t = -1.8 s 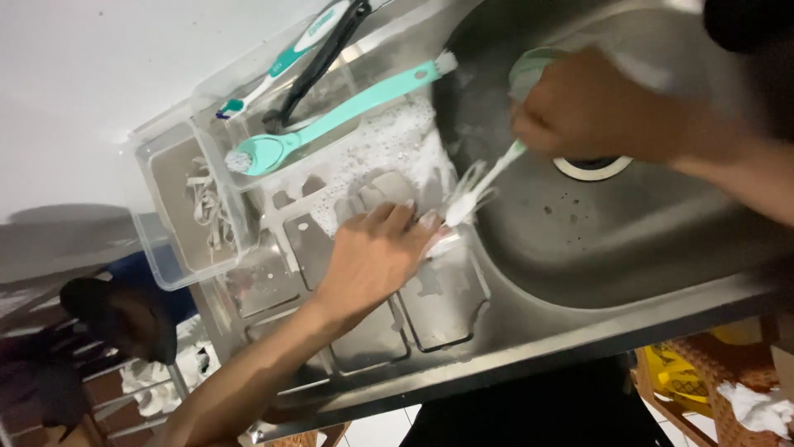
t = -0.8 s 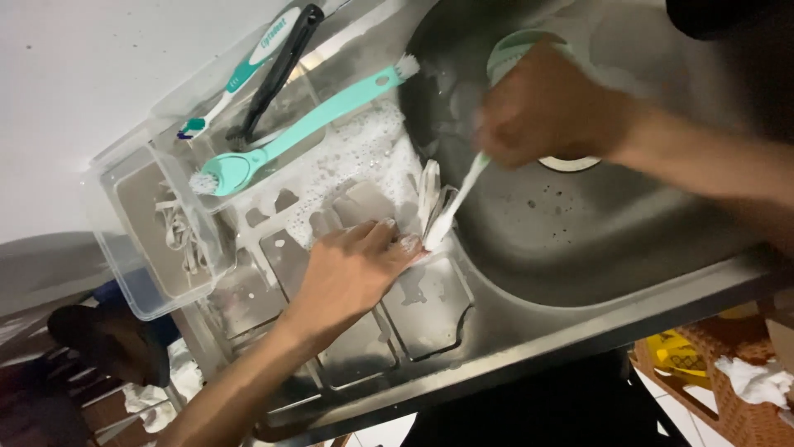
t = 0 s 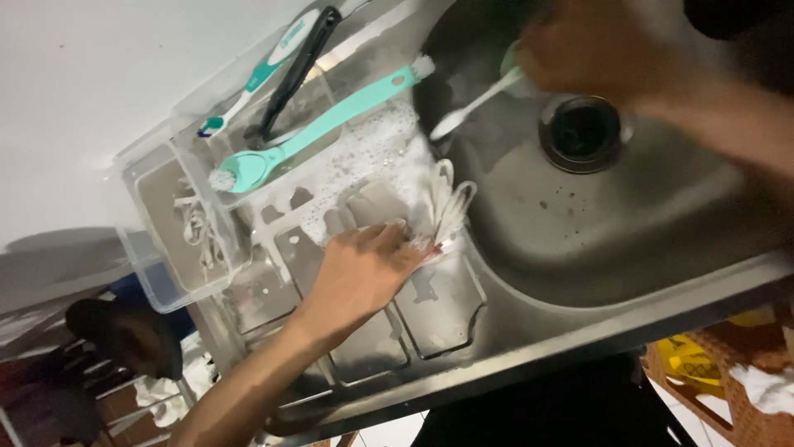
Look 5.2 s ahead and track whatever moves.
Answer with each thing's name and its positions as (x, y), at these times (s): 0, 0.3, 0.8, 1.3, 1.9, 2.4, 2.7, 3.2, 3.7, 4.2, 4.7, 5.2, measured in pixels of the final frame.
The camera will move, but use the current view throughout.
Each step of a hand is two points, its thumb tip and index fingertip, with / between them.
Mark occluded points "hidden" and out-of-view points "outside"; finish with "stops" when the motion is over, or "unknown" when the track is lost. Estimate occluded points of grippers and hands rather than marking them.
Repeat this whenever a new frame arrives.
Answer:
white toothbrush: (499, 87) (472, 149) (451, 153) (458, 172) (468, 157) (460, 169) (454, 185) (478, 125) (474, 142) (466, 153) (487, 118) (459, 171)
bunch of white shoelaces: (445, 217) (443, 220) (402, 212) (420, 213) (429, 218) (429, 218) (432, 223) (432, 216) (428, 219) (428, 217) (420, 212) (408, 210)
left hand: (434, 256)/(402, 252) (400, 237)/(431, 234) (403, 259)/(398, 263) (400, 241)/(404, 238) (414, 251)/(410, 242) (416, 248)/(408, 243) (414, 252)/(408, 243) (394, 256)/(403, 259) (406, 254)/(400, 246) (395, 249)/(394, 250) (380, 262)/(387, 255) (384, 254)/(383, 279)
right hand: (556, 36)/(564, 63) (493, 101)/(538, 115) (468, 110)/(516, 139) (482, 110)/(527, 140) (454, 134)/(520, 131) (469, 121)/(507, 136) (456, 151)/(496, 154) (495, 70)/(534, 101) (508, 99)/(517, 124) (494, 111)/(515, 131) (515, 63)/(540, 89) (468, 131)/(501, 144)

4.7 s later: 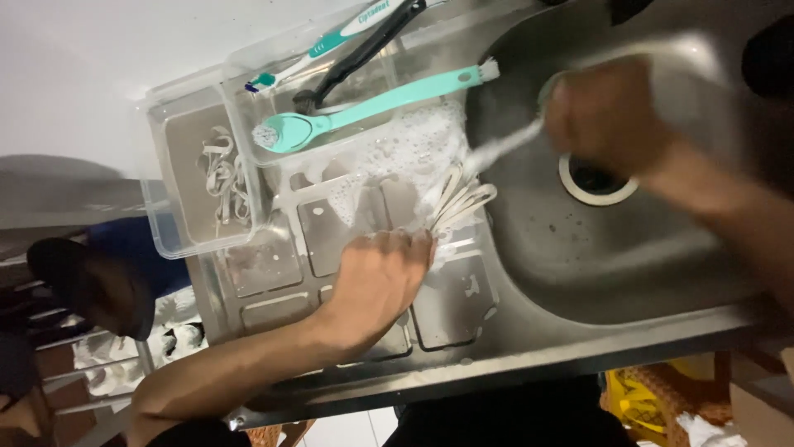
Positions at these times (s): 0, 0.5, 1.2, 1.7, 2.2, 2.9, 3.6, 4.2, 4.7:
white toothbrush: (524, 135) (489, 178) (484, 188) (511, 126) (527, 118) (531, 109) (502, 142) (476, 197) (501, 148)
bunch of white shoelaces: (452, 207) (442, 202) (448, 200) (456, 210) (455, 207) (456, 215) (456, 215) (453, 210) (436, 199)
left hand: (404, 248)/(411, 242) (411, 240)/(404, 264) (422, 252)/(413, 271) (403, 252)/(418, 251) (411, 256)/(429, 237) (405, 259)/(423, 249) (407, 245)/(417, 246) (409, 247)/(418, 250) (390, 236)/(398, 243)
right hand: (561, 90)/(577, 118) (507, 142)/(534, 161) (497, 173)/(523, 165) (567, 97)/(567, 118) (567, 85)/(576, 117) (568, 75)/(585, 96) (546, 105)/(560, 128) (503, 155)/(528, 180) (543, 117)/(550, 134)

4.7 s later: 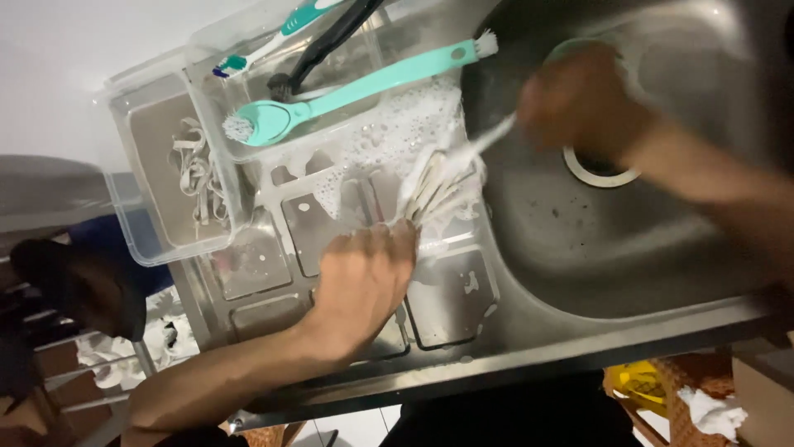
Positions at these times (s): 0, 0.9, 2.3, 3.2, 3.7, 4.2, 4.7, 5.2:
white toothbrush: (499, 132) (503, 113) (451, 201) (484, 161) (534, 97) (540, 119) (492, 159) (469, 184)
bunch of white shoelaces: (429, 192) (432, 202) (431, 200) (423, 195) (405, 228) (396, 249) (425, 237) (396, 216)
left hand: (381, 235)/(389, 241) (411, 239)/(399, 276) (396, 256)/(394, 274) (390, 244)/(378, 264) (367, 204)/(317, 270) (381, 204)/(408, 208) (406, 262)/(412, 248) (391, 230)/(385, 233)
right hand: (544, 96)/(552, 115) (553, 82)/(565, 104) (481, 162)/(505, 185) (512, 117)/(543, 137) (587, 42)/(627, 92) (579, 69)/(626, 115) (514, 150)/(550, 177) (484, 192)/(511, 160)

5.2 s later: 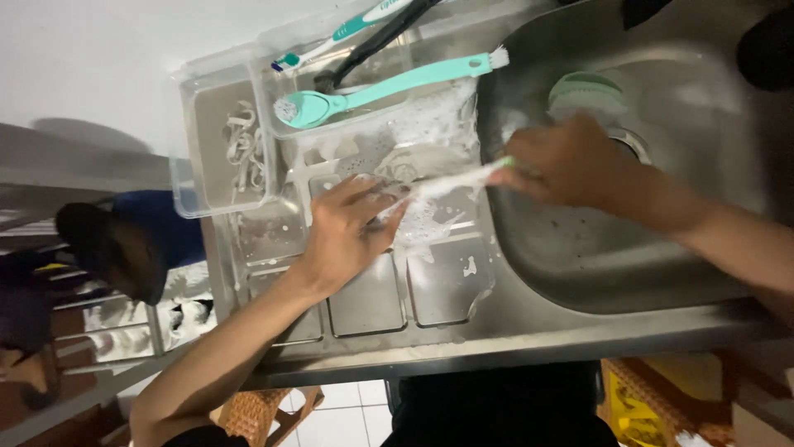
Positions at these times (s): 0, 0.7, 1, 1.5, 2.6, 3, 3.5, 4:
white toothbrush: (479, 175) (473, 190) (474, 199) (479, 162) (487, 161) (479, 208) (478, 183) (480, 170)
bunch of white shoelaces: (412, 186) (435, 174) (425, 177) (415, 180) (423, 182) (424, 175) (421, 180) (421, 182)
left hand: (406, 198)/(401, 201) (420, 204)/(411, 207) (418, 209)/(413, 212) (420, 212)/(417, 216) (420, 214)/(414, 218) (421, 216)/(418, 219) (422, 217)/(416, 218) (421, 214)/(413, 225)
right hand: (491, 181)/(517, 157) (490, 199)/(514, 202) (493, 210)/(521, 222) (497, 177)/(504, 143) (503, 167)/(519, 138) (503, 220)/(519, 223) (503, 205)/(508, 206) (497, 187)/(515, 165)

